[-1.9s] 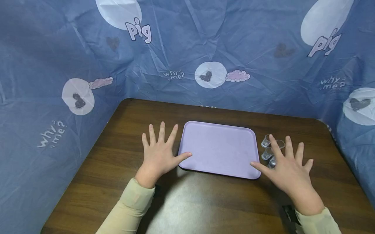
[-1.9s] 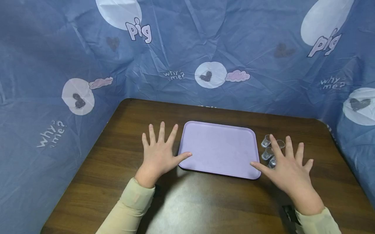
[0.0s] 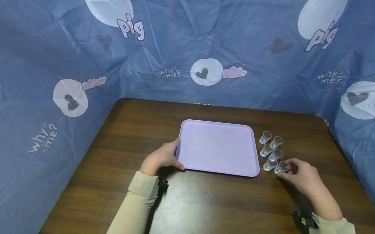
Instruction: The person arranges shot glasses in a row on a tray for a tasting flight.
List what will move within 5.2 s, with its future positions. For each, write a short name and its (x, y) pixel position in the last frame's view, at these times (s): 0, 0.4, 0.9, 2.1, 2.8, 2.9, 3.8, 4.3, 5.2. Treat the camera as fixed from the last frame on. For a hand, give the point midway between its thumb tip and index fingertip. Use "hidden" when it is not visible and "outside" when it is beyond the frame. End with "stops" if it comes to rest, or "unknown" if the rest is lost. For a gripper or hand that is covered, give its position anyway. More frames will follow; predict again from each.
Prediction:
clear shot glass: (282, 168) (281, 167) (286, 167) (253, 148) (218, 145) (215, 144) (197, 141) (191, 141) (189, 143)
right hand: (275, 166) (273, 167) (276, 165) (246, 147) (213, 145) (210, 144) (193, 142) (187, 142) (186, 144)

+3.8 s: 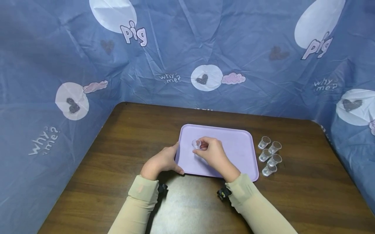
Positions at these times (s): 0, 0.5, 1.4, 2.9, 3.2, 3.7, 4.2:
clear shot glass: (196, 146) (191, 146) stops
right hand: (193, 147) (187, 147) (186, 148) (234, 143) (245, 147) (259, 153) (265, 158)

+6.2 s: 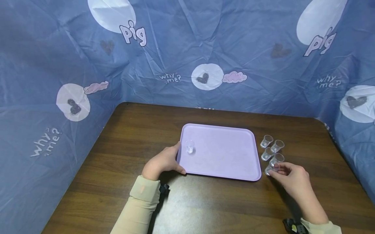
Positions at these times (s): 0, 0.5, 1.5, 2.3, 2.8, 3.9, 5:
clear shot glass: (272, 168) (271, 166) (242, 152) (212, 148) (204, 147) stops
right hand: (265, 167) (265, 164) (237, 152) (208, 148) (201, 148) (201, 147) (226, 141)

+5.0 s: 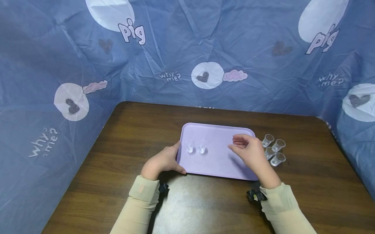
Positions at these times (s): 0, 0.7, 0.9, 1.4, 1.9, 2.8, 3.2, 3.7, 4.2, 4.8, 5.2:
clear shot glass: (278, 159) (278, 159) (278, 159) (278, 159) (278, 159) (278, 159) (278, 159) (281, 158) (284, 155) (267, 151) (248, 148)
right hand: (226, 141) (254, 140) (260, 141) (269, 146) (273, 152) (270, 159) (270, 159) (273, 158) (274, 154) (259, 151) (242, 149)

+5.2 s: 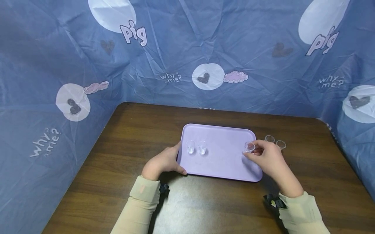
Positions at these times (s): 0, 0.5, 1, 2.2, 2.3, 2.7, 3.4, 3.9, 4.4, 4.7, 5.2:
clear shot glass: (249, 149) (229, 149) (218, 149) (215, 149) stops
right hand: (242, 150) (224, 150) (213, 150) (211, 149) (211, 149) (216, 148) (231, 145) (245, 143) (260, 143) (264, 146) (266, 148)

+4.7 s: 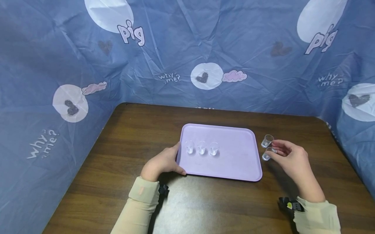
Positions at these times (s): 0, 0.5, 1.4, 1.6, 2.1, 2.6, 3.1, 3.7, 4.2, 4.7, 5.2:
clear shot glass: (267, 155) (267, 155) (269, 154) (269, 154) (269, 154) (267, 152) (255, 151) (242, 150) (229, 150) (226, 151) (226, 151)
right hand: (263, 146) (266, 148) (263, 154) (262, 154) (263, 154) (261, 150) (250, 150) (237, 149) (225, 150) stops

